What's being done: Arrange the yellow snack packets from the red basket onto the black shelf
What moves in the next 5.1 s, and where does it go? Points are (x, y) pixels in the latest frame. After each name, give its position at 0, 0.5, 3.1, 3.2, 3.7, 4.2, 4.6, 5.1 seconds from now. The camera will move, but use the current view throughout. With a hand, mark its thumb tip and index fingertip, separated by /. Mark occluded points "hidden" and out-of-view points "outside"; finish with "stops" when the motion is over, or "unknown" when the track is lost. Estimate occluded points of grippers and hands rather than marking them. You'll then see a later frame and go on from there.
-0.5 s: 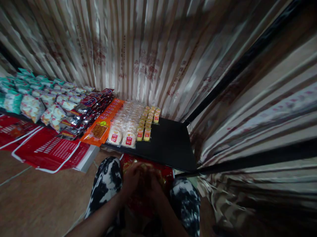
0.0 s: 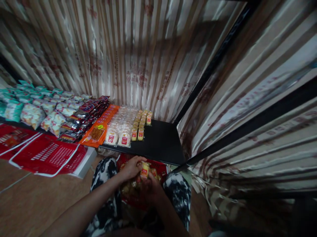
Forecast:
yellow snack packet with red label: (145, 170) (146, 160) (149, 123) stops
yellow snack packet with red label: hidden hidden hidden hidden hidden hidden (139, 166) (150, 153)
left hand: (141, 166)/(146, 161) (143, 162)/(142, 156) (149, 152)/(149, 146) (144, 166)/(144, 159) unknown
right hand: (146, 170)/(143, 177) (155, 163)/(153, 165) (150, 144)/(149, 142) (145, 157)/(143, 153) unknown

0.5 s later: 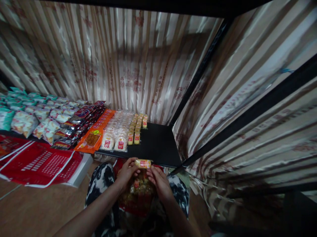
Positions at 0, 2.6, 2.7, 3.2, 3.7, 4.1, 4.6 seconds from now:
yellow snack packet with red label: (143, 164) (145, 127) stops
yellow snack packet with red label: hidden hidden hidden hidden hidden (135, 170) (146, 156)
left hand: (139, 166)/(138, 160) (145, 156)/(145, 150) (140, 170)/(141, 163) unknown
right hand: (151, 166)/(149, 169) (146, 148)/(145, 145) (142, 160)/(139, 157) unknown

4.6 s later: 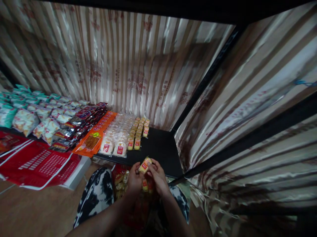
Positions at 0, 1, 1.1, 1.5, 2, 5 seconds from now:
yellow snack packet with red label: (145, 165) (146, 134) stops
left hand: (143, 171)/(140, 164) (148, 143)/(147, 138) (148, 142)/(147, 138) (149, 141)/(148, 138) (148, 155)/(149, 152) (132, 184)/(133, 177)
right hand: (148, 163)/(149, 161) (147, 137)/(147, 135) (146, 137)/(147, 135) (147, 138)/(147, 135) (150, 153)/(148, 148) (147, 188)/(143, 184)

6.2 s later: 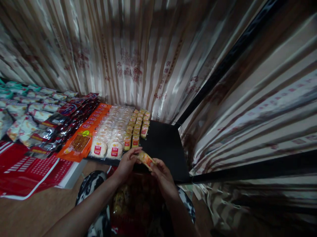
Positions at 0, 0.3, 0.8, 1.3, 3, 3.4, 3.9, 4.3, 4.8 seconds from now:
yellow snack packet with red label: (146, 159) (146, 161) (148, 139) (145, 135) stops
yellow snack packet with red label: hidden hidden hidden hidden hidden (127, 195) (133, 196) (132, 196) (136, 187)
left hand: (138, 158)/(141, 149) (143, 160)/(143, 153) (145, 151)/(147, 143) (146, 145)/(147, 139) (123, 202)/(124, 196) (125, 202)/(125, 192) (130, 203)/(133, 188) (132, 209)/(134, 194) (130, 188)/(134, 184)
right hand: (152, 164)/(151, 161) (147, 167)/(148, 162) (147, 144)/(148, 142) (147, 140)/(147, 139) (129, 199)/(127, 194) (132, 196)/(129, 187) (140, 191)/(140, 183) (140, 188)/(140, 181) (146, 187)/(144, 175)

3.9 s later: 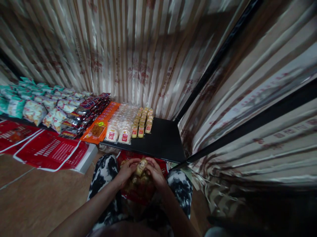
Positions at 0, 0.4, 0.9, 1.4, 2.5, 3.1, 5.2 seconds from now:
yellow snack packet with red label: (141, 167) (140, 165) (143, 159) (151, 147) (148, 131) stops
left hand: (139, 169)/(141, 161) (141, 171)/(142, 163) (140, 157)/(142, 156) (151, 142)/(149, 139) (149, 139)/(150, 135) (147, 144)/(150, 136) (148, 142)/(150, 135)
right hand: (146, 164)/(146, 160) (146, 159)/(146, 158) (151, 159)/(149, 152) (153, 150)/(152, 146) (151, 135)/(150, 133) (152, 125)/(151, 124) (156, 113)/(151, 112)

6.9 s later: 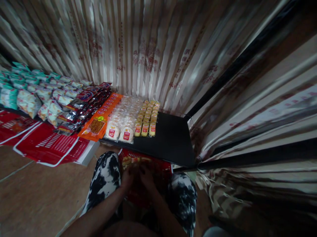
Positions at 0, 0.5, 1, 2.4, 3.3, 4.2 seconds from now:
yellow snack packet with red label: (137, 165) (140, 170) (143, 172) (155, 151) (172, 120) (163, 109)
left hand: (134, 171)/(134, 167) (135, 170)/(137, 168) (140, 165)/(142, 168) (154, 162)/(155, 151) (173, 126)/(171, 123) (175, 112)/(173, 110)
right hand: (140, 171)/(138, 165) (143, 171)/(140, 165) (143, 176)/(143, 165) (159, 144)/(158, 142) (172, 123)/(174, 121) (164, 114)/(162, 112)

